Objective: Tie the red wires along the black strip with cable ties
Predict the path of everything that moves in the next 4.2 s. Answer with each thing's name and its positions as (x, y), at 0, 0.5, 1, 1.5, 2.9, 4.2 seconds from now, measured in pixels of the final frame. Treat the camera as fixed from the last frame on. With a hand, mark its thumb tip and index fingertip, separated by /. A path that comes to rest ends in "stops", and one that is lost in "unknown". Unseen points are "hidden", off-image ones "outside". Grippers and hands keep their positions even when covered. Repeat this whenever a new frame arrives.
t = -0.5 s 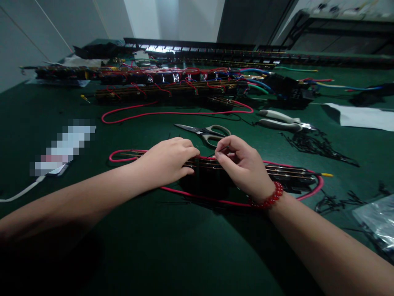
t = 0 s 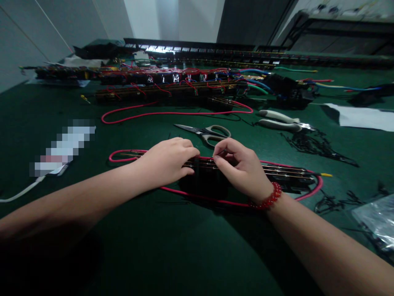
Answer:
black cable tie: (213, 157) (211, 158) (209, 158) (209, 159) (203, 162) (202, 165)
right hand: (215, 156)/(214, 157) (214, 159)/(213, 160) (215, 160)/(212, 163) (214, 162)/(211, 163) (210, 166)/(206, 168) (206, 165)/(202, 169)

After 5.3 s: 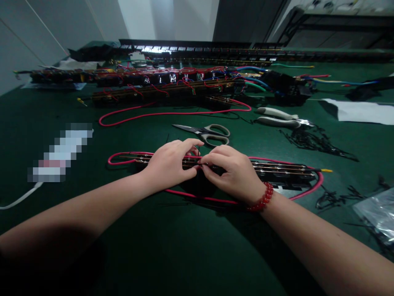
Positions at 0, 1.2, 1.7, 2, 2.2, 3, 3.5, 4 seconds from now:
left hand: (196, 165)/(202, 145) (195, 155)/(199, 156) stops

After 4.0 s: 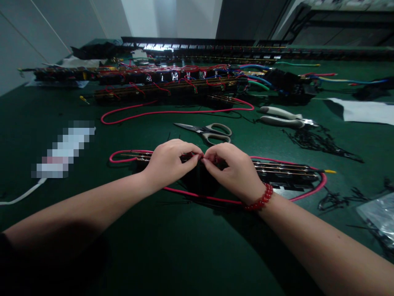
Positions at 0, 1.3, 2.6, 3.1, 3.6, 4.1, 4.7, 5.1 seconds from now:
right hand: (206, 159)/(206, 161) (207, 157)/(204, 161) (208, 156)/(206, 158) (208, 156)/(206, 158) (210, 155)/(207, 157) (214, 152)/(212, 155) (208, 156)/(205, 156) (206, 158)/(204, 158)

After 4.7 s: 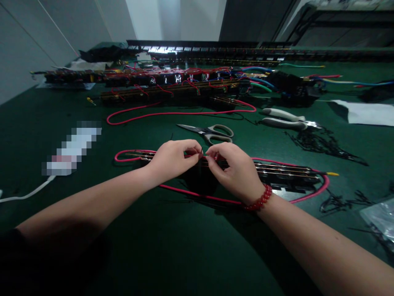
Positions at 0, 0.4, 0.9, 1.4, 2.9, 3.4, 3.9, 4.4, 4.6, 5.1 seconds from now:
black cable tie: (203, 154) (202, 152) (202, 148) stops
left hand: (197, 155)/(201, 156) (200, 153)/(200, 155) (202, 151)/(202, 152) (201, 150)/(201, 152) (200, 148)/(200, 150) (201, 148)/(200, 150) (200, 150)/(200, 145) (201, 153)/(203, 145) (201, 152)/(202, 144) (200, 151)/(202, 149)
right hand: (209, 157)/(207, 156) (207, 158)/(206, 159) (207, 159)/(205, 158) (205, 161)/(202, 157) (201, 166)/(202, 159) stops

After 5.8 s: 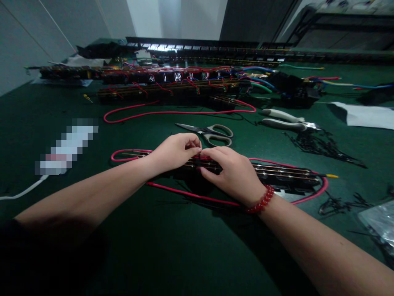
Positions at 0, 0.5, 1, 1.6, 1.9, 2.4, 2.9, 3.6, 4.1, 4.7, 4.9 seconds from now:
black strip with red wires: (218, 175) (219, 175) (218, 175) (217, 175) (216, 173) (213, 169) (210, 168) stops
left hand: (199, 149)/(199, 152) (198, 152)/(203, 135) (198, 149)/(204, 154) (201, 147)/(203, 154) (202, 148)/(202, 155) (197, 148)/(197, 152) (206, 160)/(205, 152) (195, 167)/(196, 156) (189, 168)/(189, 165) (182, 183)/(187, 179) (183, 184)/(188, 171)
right hand: (201, 167)/(199, 157) (202, 166)/(200, 157) (203, 166)/(201, 157) (204, 168)/(201, 157) (208, 171)/(206, 158) (211, 171)/(210, 157) (208, 170)/(208, 155) (207, 171)/(206, 160) (203, 170)/(208, 158) stops

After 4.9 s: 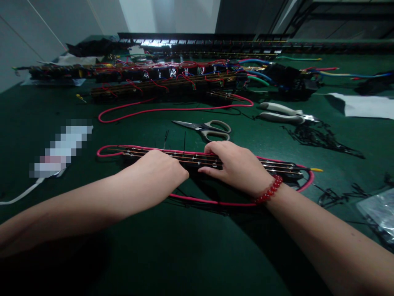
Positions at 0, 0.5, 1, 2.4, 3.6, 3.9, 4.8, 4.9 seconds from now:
black cable tie: hidden hidden (205, 147) (222, 144) (220, 141) (220, 143) (224, 141) (223, 141)
left hand: (182, 181)/(187, 168) (173, 177)/(176, 179) (197, 148)/(197, 149) (200, 150)/(200, 153) (200, 164)/(199, 153) stops
right hand: (200, 168)/(206, 156) (201, 168)/(206, 155) (206, 155)/(208, 147) (221, 138)/(231, 140) (222, 137)/(225, 139) (221, 141)/(224, 142) (222, 137)/(229, 138) (221, 138)/(228, 139)

